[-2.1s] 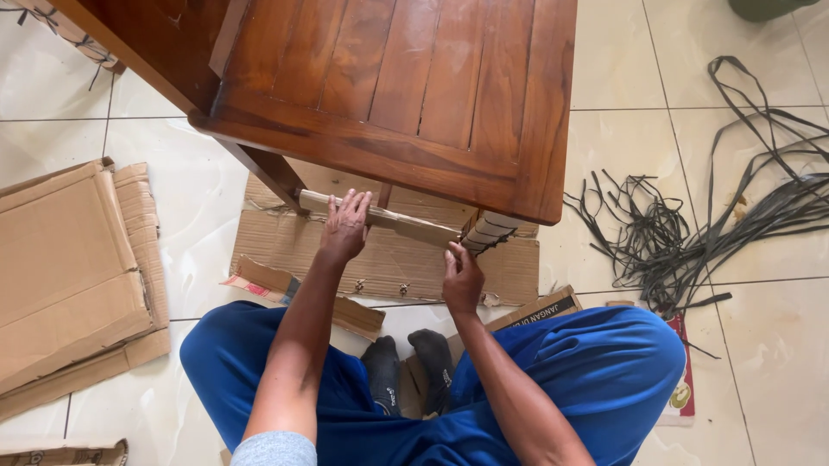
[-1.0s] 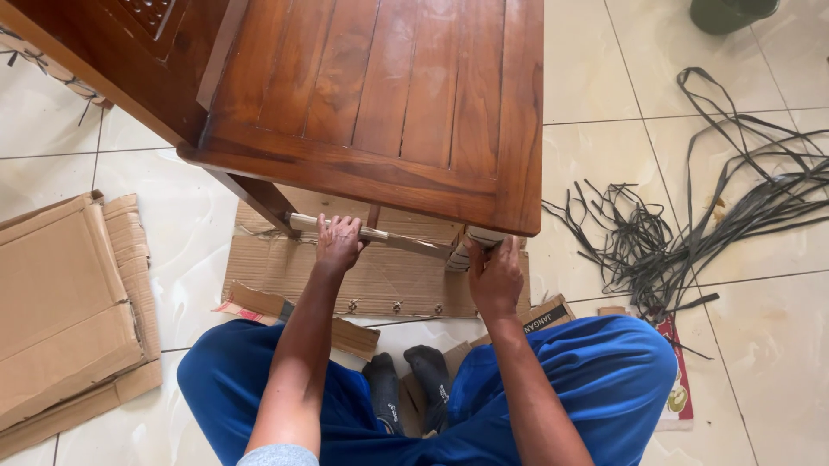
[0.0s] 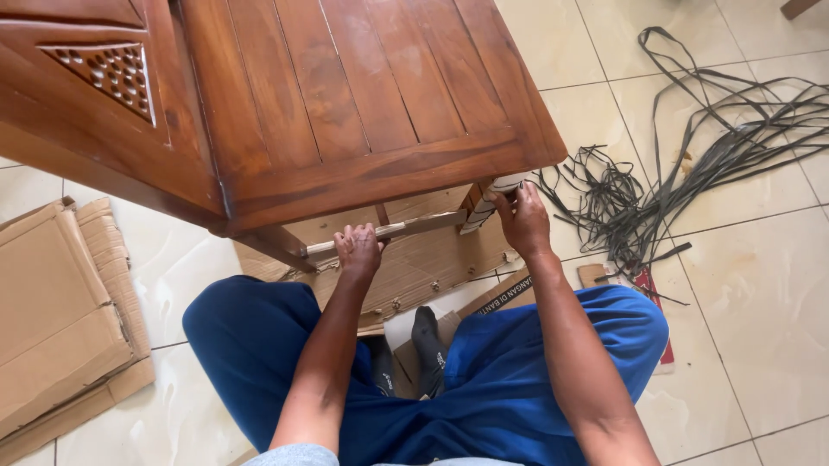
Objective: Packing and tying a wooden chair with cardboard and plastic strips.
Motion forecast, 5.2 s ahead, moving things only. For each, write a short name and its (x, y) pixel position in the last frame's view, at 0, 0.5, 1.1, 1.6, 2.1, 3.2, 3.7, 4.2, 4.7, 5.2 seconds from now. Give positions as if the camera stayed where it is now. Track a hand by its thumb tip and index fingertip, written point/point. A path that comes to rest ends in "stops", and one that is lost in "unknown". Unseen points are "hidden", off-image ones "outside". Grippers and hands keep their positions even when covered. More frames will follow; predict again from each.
short black plastic strip: hidden hidden hidden hidden hidden (569, 216) (549, 233) (587, 234) (491, 252) (509, 242)
left hand: (384, 244)/(370, 234) (385, 244)/(372, 227) (380, 248)/(375, 234) (413, 245)/(416, 211) (447, 233)/(446, 199) (448, 240)/(444, 200) (447, 237)/(442, 196) (491, 234)/(488, 224) (493, 253)/(488, 262) (483, 253)/(476, 250)
right hand: (491, 197)/(505, 196) (438, 238)/(429, 219) (436, 229)/(436, 225) (443, 235)/(435, 213) (497, 244)/(496, 244) (568, 239)/(564, 231) (552, 244)/(555, 247) (587, 238)/(580, 239) (498, 269)/(491, 266) (512, 258)/(508, 256)

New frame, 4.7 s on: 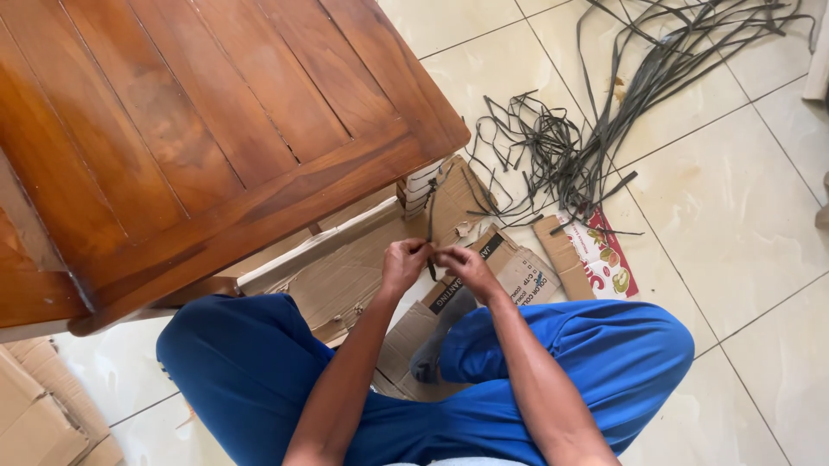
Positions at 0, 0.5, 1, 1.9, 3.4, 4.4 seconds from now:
folded cardboard strip: (321, 246) (321, 246) (314, 247) (314, 262) stops
short black plastic strip: (430, 239) (450, 223) (406, 239) (391, 239) (396, 215) (395, 223)
left hand: (432, 242)/(429, 250) (423, 243)/(415, 241) (382, 225)/(373, 216) (378, 211)/(372, 203) (382, 216)/(376, 211) (382, 216)/(375, 211)
right hand: (441, 256)/(434, 253) (455, 239)/(452, 238) (415, 259)/(413, 256) (395, 227)/(390, 223) (410, 211)/(398, 214) (398, 231)/(403, 232)

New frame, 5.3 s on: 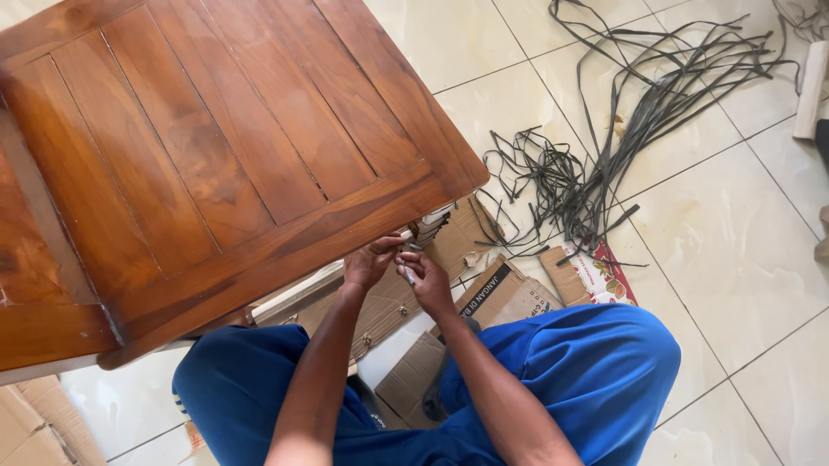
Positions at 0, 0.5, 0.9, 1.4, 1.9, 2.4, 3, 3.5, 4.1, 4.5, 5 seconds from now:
left hand: (398, 247)/(402, 238) (400, 252)/(402, 244) (401, 252)/(401, 246) (401, 252)/(401, 247) (399, 251)/(399, 245) (398, 245)/(393, 245) (406, 253)/(395, 254) (394, 240)/(387, 235) (381, 238)/(378, 235) (380, 240)/(377, 233) (394, 236)/(389, 232)
right hand: (402, 266)/(401, 255) (398, 261)/(399, 256) (404, 252)/(408, 247) (407, 252)/(410, 248) (404, 256)/(406, 250) (407, 257)/(404, 257) (411, 252)/(408, 255) (409, 250)/(407, 249) (411, 254)/(411, 255) (409, 255)/(410, 258) (415, 249)/(410, 245)

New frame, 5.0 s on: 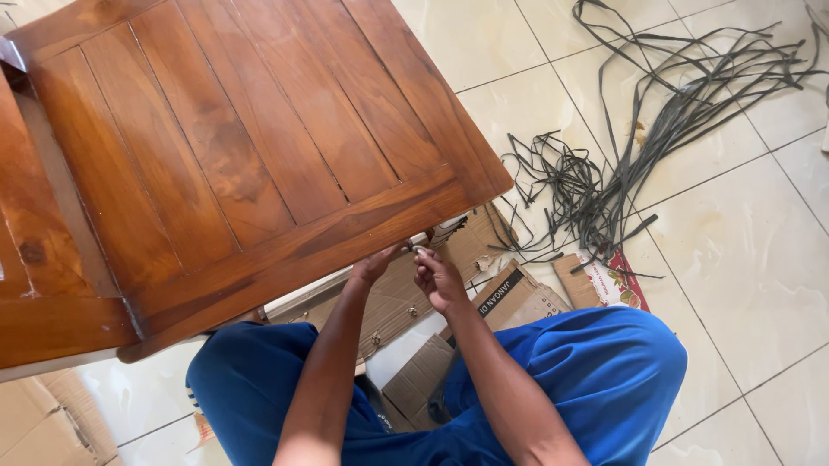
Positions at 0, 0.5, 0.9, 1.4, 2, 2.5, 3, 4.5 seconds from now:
left hand: (402, 239)/(398, 235) (404, 242)/(406, 252) (405, 249)/(401, 243) (404, 246)/(398, 240) stops
right hand: (424, 253)/(419, 248) (407, 248)/(404, 249) (412, 245)/(411, 246) (414, 245)/(416, 249) (410, 248)/(413, 242) (409, 248)/(412, 245) (408, 250)/(405, 248) (413, 269)/(412, 272)

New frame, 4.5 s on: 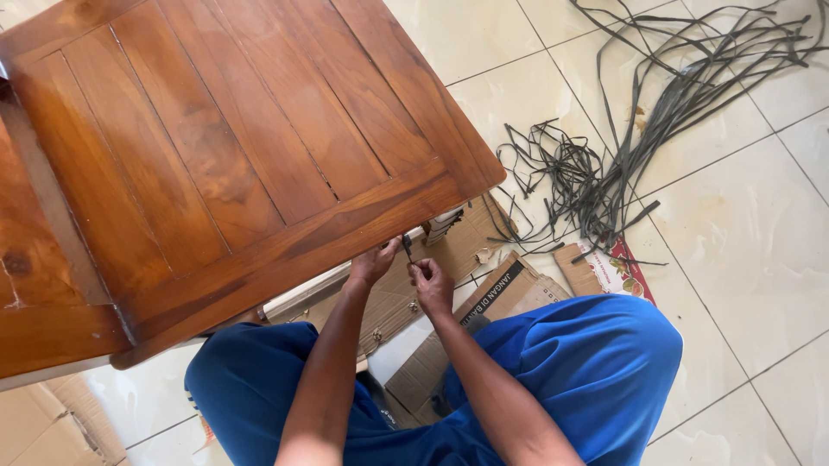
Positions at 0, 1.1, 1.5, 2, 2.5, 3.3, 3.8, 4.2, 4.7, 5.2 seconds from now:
short black plastic strip: hidden (512, 234) (471, 245) (431, 276) (418, 291) (380, 288) (360, 300) (364, 291) (368, 297) (362, 294)
left hand: (400, 237)/(394, 233) (413, 238)/(399, 224) (441, 260)/(435, 256) (419, 284)/(415, 285) (397, 298)/(394, 296) (353, 279)/(346, 269) (351, 272)/(347, 269) (350, 267)/(347, 265) (348, 264)/(340, 255) (348, 260)/(336, 254)
right hand: (412, 264)/(412, 267) (510, 252)/(515, 244) (471, 269)/(471, 259) (425, 300)/(424, 296) (417, 282)/(410, 282) (374, 285)/(369, 282) (368, 277)/(366, 286) (364, 272)/(365, 291) (365, 279)/(357, 286) (358, 299)/(357, 301)

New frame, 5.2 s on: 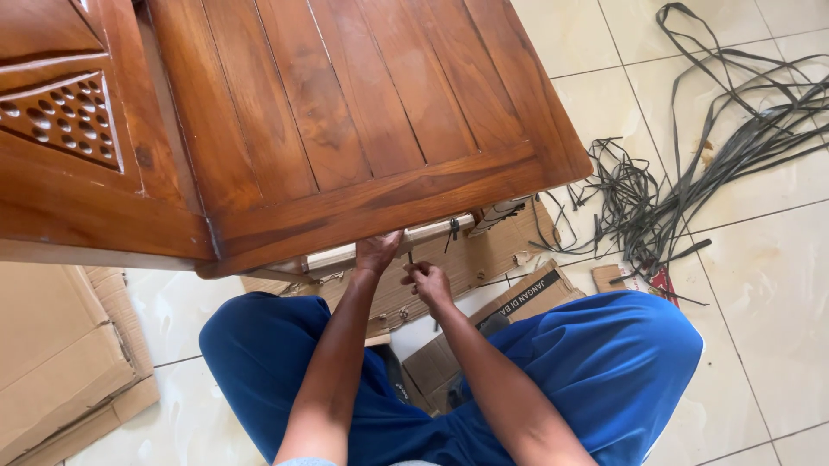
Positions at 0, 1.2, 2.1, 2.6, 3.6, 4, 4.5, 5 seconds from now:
short black plastic strip: (411, 261) (413, 235) (418, 239) (414, 243) (405, 245) (399, 247) (407, 241) (412, 238)
left hand: (405, 226)/(393, 219) (411, 232)/(402, 221) (404, 227)/(400, 225) (404, 232)/(400, 229) (407, 228)/(403, 225) (408, 230)/(404, 228) (406, 243)/(407, 239) (404, 248)/(406, 243)
right hand: (408, 265)/(405, 267) (413, 217)/(413, 211) (430, 243)/(431, 242) (416, 250)/(412, 235) (402, 254)/(407, 253) (400, 255)/(401, 247) (406, 258)/(406, 252) (410, 255)/(410, 250)

